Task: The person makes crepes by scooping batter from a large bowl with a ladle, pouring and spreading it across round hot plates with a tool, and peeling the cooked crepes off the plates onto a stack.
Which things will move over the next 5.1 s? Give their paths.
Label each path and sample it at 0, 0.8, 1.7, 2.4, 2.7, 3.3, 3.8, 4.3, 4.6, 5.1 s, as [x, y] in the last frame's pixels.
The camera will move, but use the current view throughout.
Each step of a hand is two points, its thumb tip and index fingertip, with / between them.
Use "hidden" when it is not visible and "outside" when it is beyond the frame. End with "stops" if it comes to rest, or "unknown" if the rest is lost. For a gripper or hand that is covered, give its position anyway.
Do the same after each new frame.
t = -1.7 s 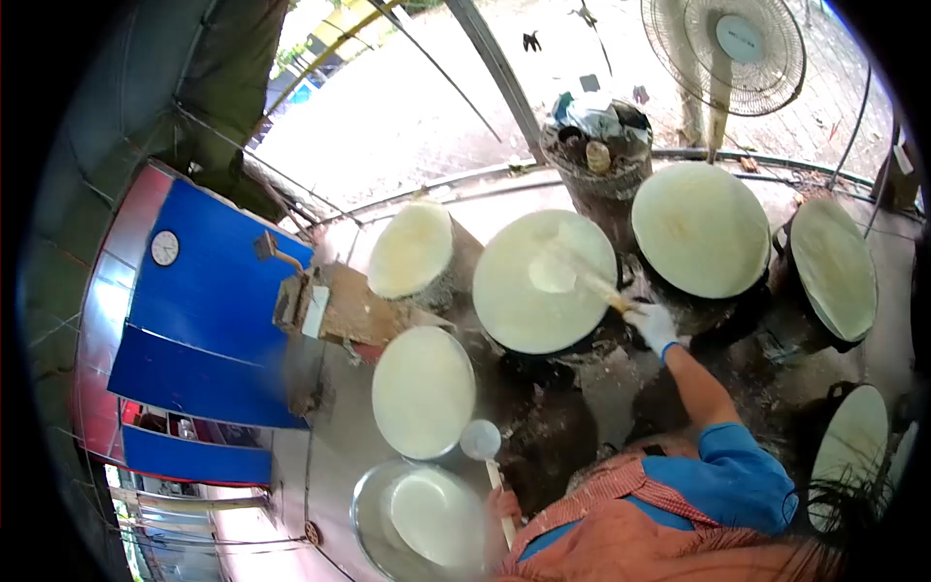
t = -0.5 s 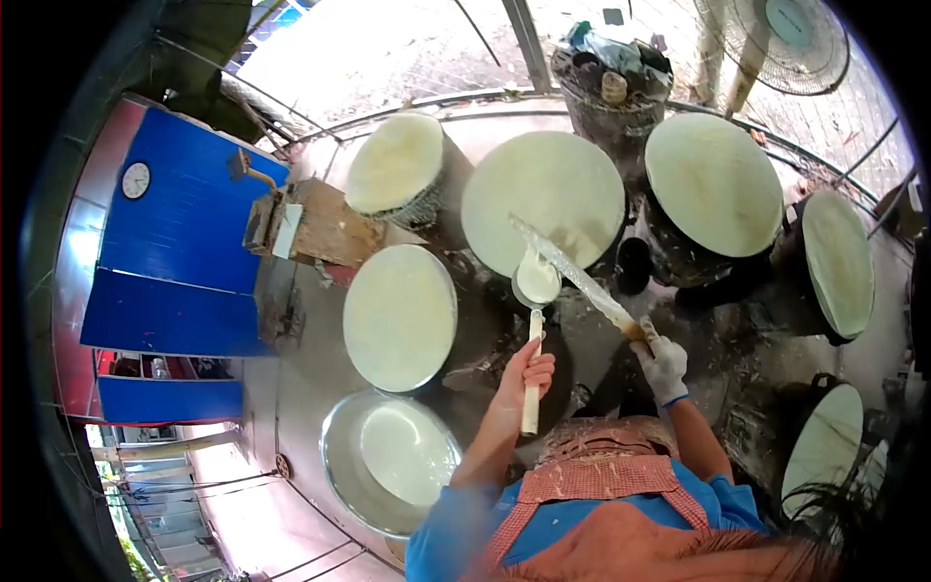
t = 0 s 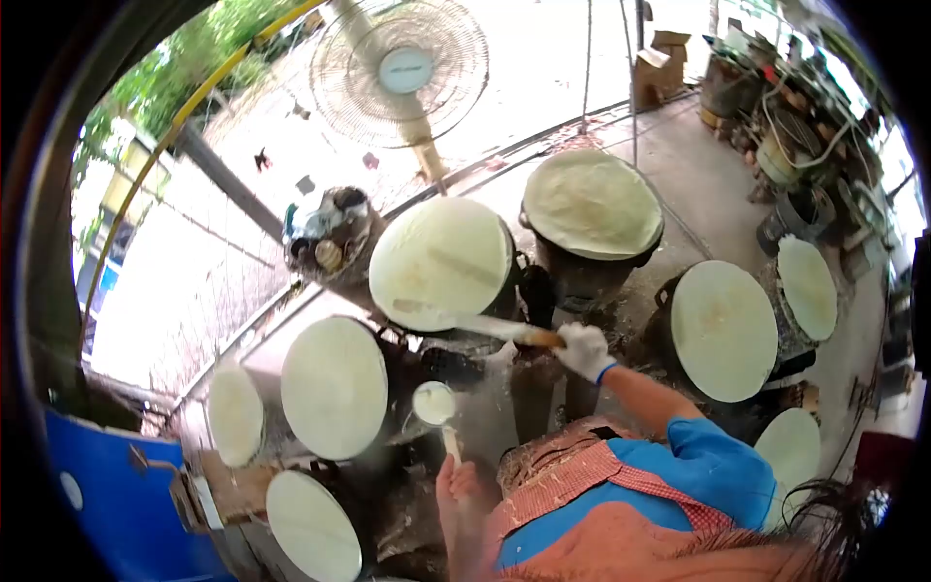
metal ladle with pale handle: [448, 434] [490, 347] [636, 314] [461, 413] [424, 427] [430, 431] [453, 392] [598, 320] [619, 300] [622, 333]
long flat spatula with wooden handle: [483, 326] [609, 60] hidden [539, 312] [433, 329] [411, 212] [661, 153] [835, 153] [860, 319] [830, 294]
thin round pale crepe: [592, 205] [615, 136] [802, 290] [807, 283] [807, 283] [807, 283] [807, 283] [807, 283] hidden hidden
thin round pale crepe: [439, 262] [439, 262] [439, 262] [439, 262] [439, 262] [434, 251] [512, 131] [770, 198] [818, 279] [808, 284]
left hand: [448, 459]/[463, 447] [485, 366]/[486, 376] [630, 331]/[647, 333] [469, 432]/[472, 446] [431, 446]/[437, 437] [433, 446]/[432, 465] [452, 411]/[459, 414] [592, 325]/[603, 332] [619, 319]/[628, 326] [617, 346]/[629, 349]
right hand: [556, 349]/[564, 338] [653, 121]/[656, 119] [818, 330]/[819, 339] [604, 334]/[606, 317] [495, 336]/[489, 307] [429, 219]/[429, 213] [563, 94]/[564, 100] [827, 201]/[824, 204] [836, 319]/[835, 319] [826, 305]/[824, 314]

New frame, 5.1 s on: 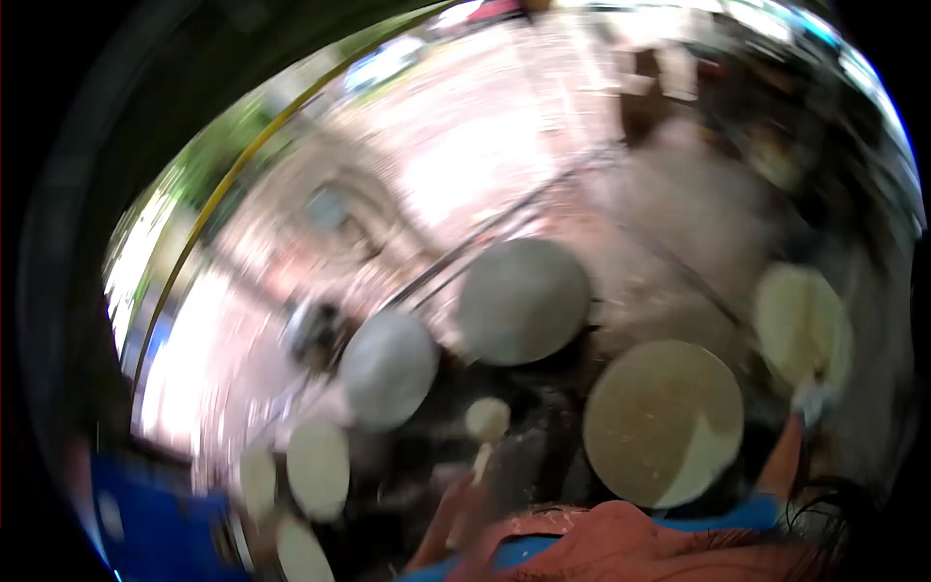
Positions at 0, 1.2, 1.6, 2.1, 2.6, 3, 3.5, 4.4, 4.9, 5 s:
metal ladle with pale handle: [482, 454] outside outside hidden outside [377, 486] [496, 286] [430, 335] stops
long flat spatula with wooden handle: [819, 354] outside outside outside outside [461, 480] [527, 320] [552, 302] [496, 296] [529, 292]
left hand: [476, 465]/[486, 469] outside outside unknown
right hand: [811, 371]/[812, 380] outside outside outside outside [524, 504]/[528, 496] [551, 380]/[561, 372] [534, 324]/[543, 324] [516, 336]/[520, 334] [540, 328]/[543, 326]

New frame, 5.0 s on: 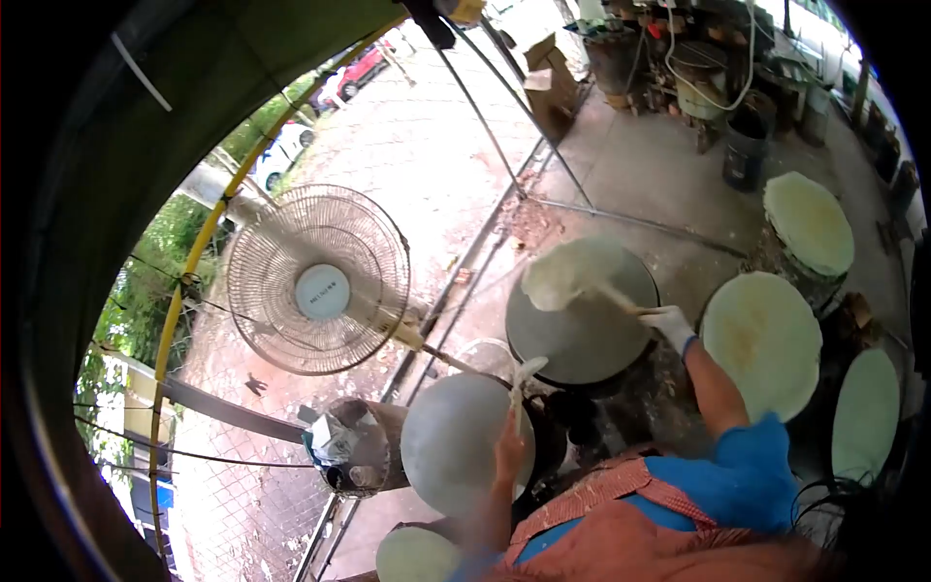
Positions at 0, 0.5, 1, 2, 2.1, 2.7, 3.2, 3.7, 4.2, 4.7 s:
metal ladle with pale handle: [516, 393] [507, 420] [501, 447] [493, 494] [490, 499] [461, 509] [455, 536] [488, 508] [498, 491] [483, 499]
long flat spatula with wooden handle: [608, 292] [584, 294] [574, 320] [564, 292] [548, 336] [555, 397] [611, 389] [648, 328] [651, 280] [602, 370]
left hand: [521, 433]/[511, 408] [530, 458]/[505, 437] [532, 474]/[504, 463] [532, 513]/[499, 504] [527, 517]/[494, 507] [488, 541]/[468, 521] [480, 569]/[474, 556] [499, 544]/[499, 526] [508, 523]/[507, 536] [491, 521]/[488, 536]
right hand: [637, 321]/[635, 320] [630, 302]/[624, 303] [631, 316]/[624, 313] [618, 296]/[610, 296] [623, 305]/[612, 306] [600, 434]/[604, 429] [625, 423]/[633, 417] [658, 376]/[662, 374] [644, 313]/[649, 313] [634, 384]/[633, 381]

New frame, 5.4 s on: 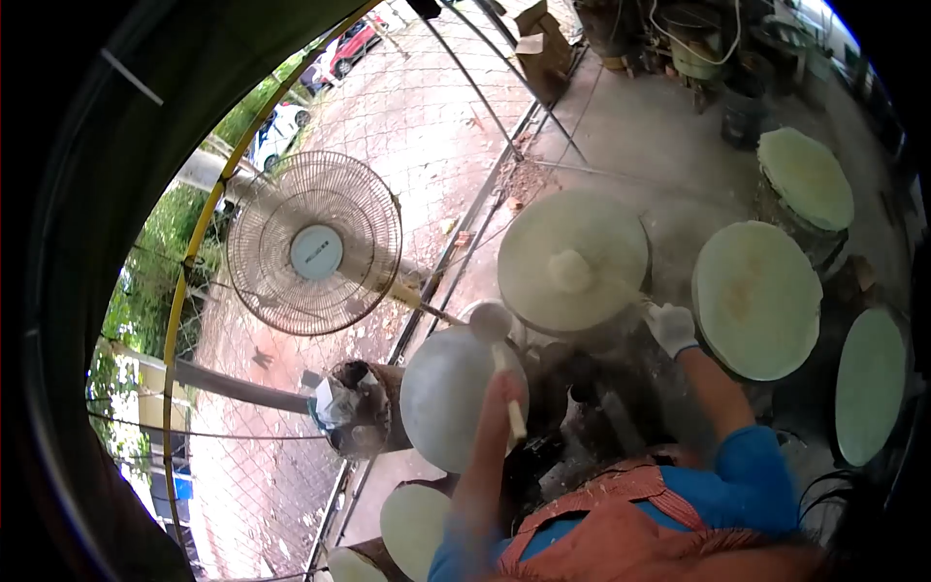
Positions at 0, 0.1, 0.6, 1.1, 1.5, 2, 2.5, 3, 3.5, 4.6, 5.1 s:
metal ladle with pale handle: [499, 354] [517, 328] [545, 379] [581, 439] [596, 439] [664, 413] [683, 422] outside outside hidden hidden
long flat spatula with wooden handle: [618, 287] [637, 266] [604, 346] [655, 348] [751, 286] hidden [873, 183] [827, 474] outside hidden outside
thin round crepe with browned center: [756, 300] [756, 300] [756, 300] [756, 300] [758, 294] [811, 121] [799, 182] hidden hidden hidden hidden
left hand: [505, 371]/[503, 382] [525, 338]/[522, 347] [544, 385]/[543, 406] [574, 447]/[572, 467] [589, 447]/[583, 468] [656, 432]/[656, 454] [672, 449]/[688, 461] outside outside unknown
right hand: [654, 307]/[660, 310] [664, 313]/[671, 315] [641, 384]/[647, 369] [711, 382]/[723, 371] [780, 300]/[785, 293] [876, 136]/[873, 145] [844, 208]/[840, 215] [700, 274]/[694, 263] outside unknown

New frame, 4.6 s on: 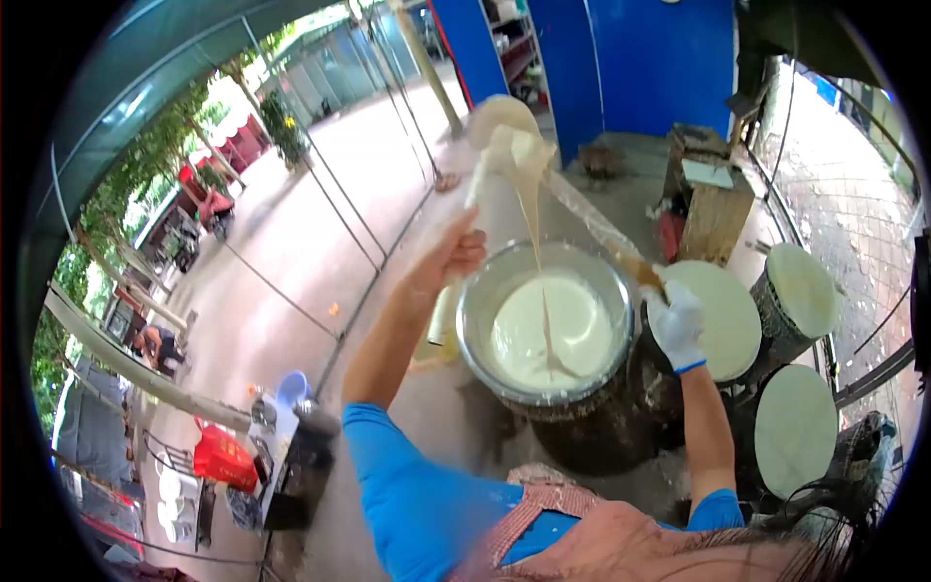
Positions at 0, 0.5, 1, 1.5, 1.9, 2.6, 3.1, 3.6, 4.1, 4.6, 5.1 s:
metal ladle with pale handle: [479, 178] [554, 291] [726, 516] [813, 571] hidden [790, 515] [784, 519] [744, 516] [728, 504] [721, 509] [729, 481]
long flat spatula with wooden handle: [589, 215] [617, 361] [692, 570] hidden outside outside outside [794, 571] [785, 575] [803, 570] outside
left hand: [473, 208]/[474, 223] [540, 299]/[523, 312] [727, 507]/[727, 517] [801, 573]/[807, 566] unknown
right hand: [648, 293]/[658, 274] [640, 429]/[646, 426] outside outside outside outside outside outside outside outside outside

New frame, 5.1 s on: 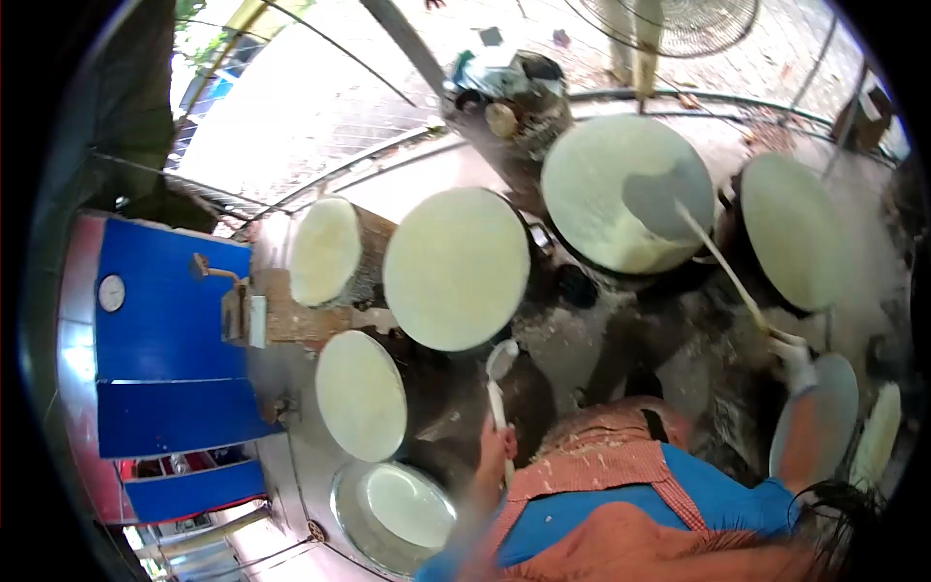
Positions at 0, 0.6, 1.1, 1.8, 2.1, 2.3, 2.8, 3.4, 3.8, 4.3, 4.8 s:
metal ladle with pale handle: [495, 391] [471, 432] [493, 422] [554, 387] [577, 383] [561, 385] [518, 369] [567, 239] [605, 233] [561, 302] [505, 412]
long flat spatula with wooden handle: [722, 263] [606, 289] [662, 275] [674, 283] [705, 151] [655, 232] [696, 228] [727, 236] [707, 238] [634, 261] [566, 303]
left hand: [512, 430]/[499, 410] [473, 472]/[472, 473] [495, 459]/[494, 469] [552, 418]/[544, 430] [572, 420]/[562, 435] [553, 415]/[548, 425] [517, 398]/[509, 413] [582, 258]/[572, 261] [621, 248]/[611, 251] [566, 320]/[558, 336] [509, 423]/[506, 448]
right hand: [763, 336]/[758, 330] [634, 338]/[640, 334] [675, 329]/[679, 323] [705, 318]/[707, 314] [725, 209]/[725, 204] [685, 265]/[685, 257] [708, 268]/[708, 261] [740, 282]/[743, 283] [717, 312]/[722, 312] [684, 349]/[693, 332] [634, 375]/[634, 363]

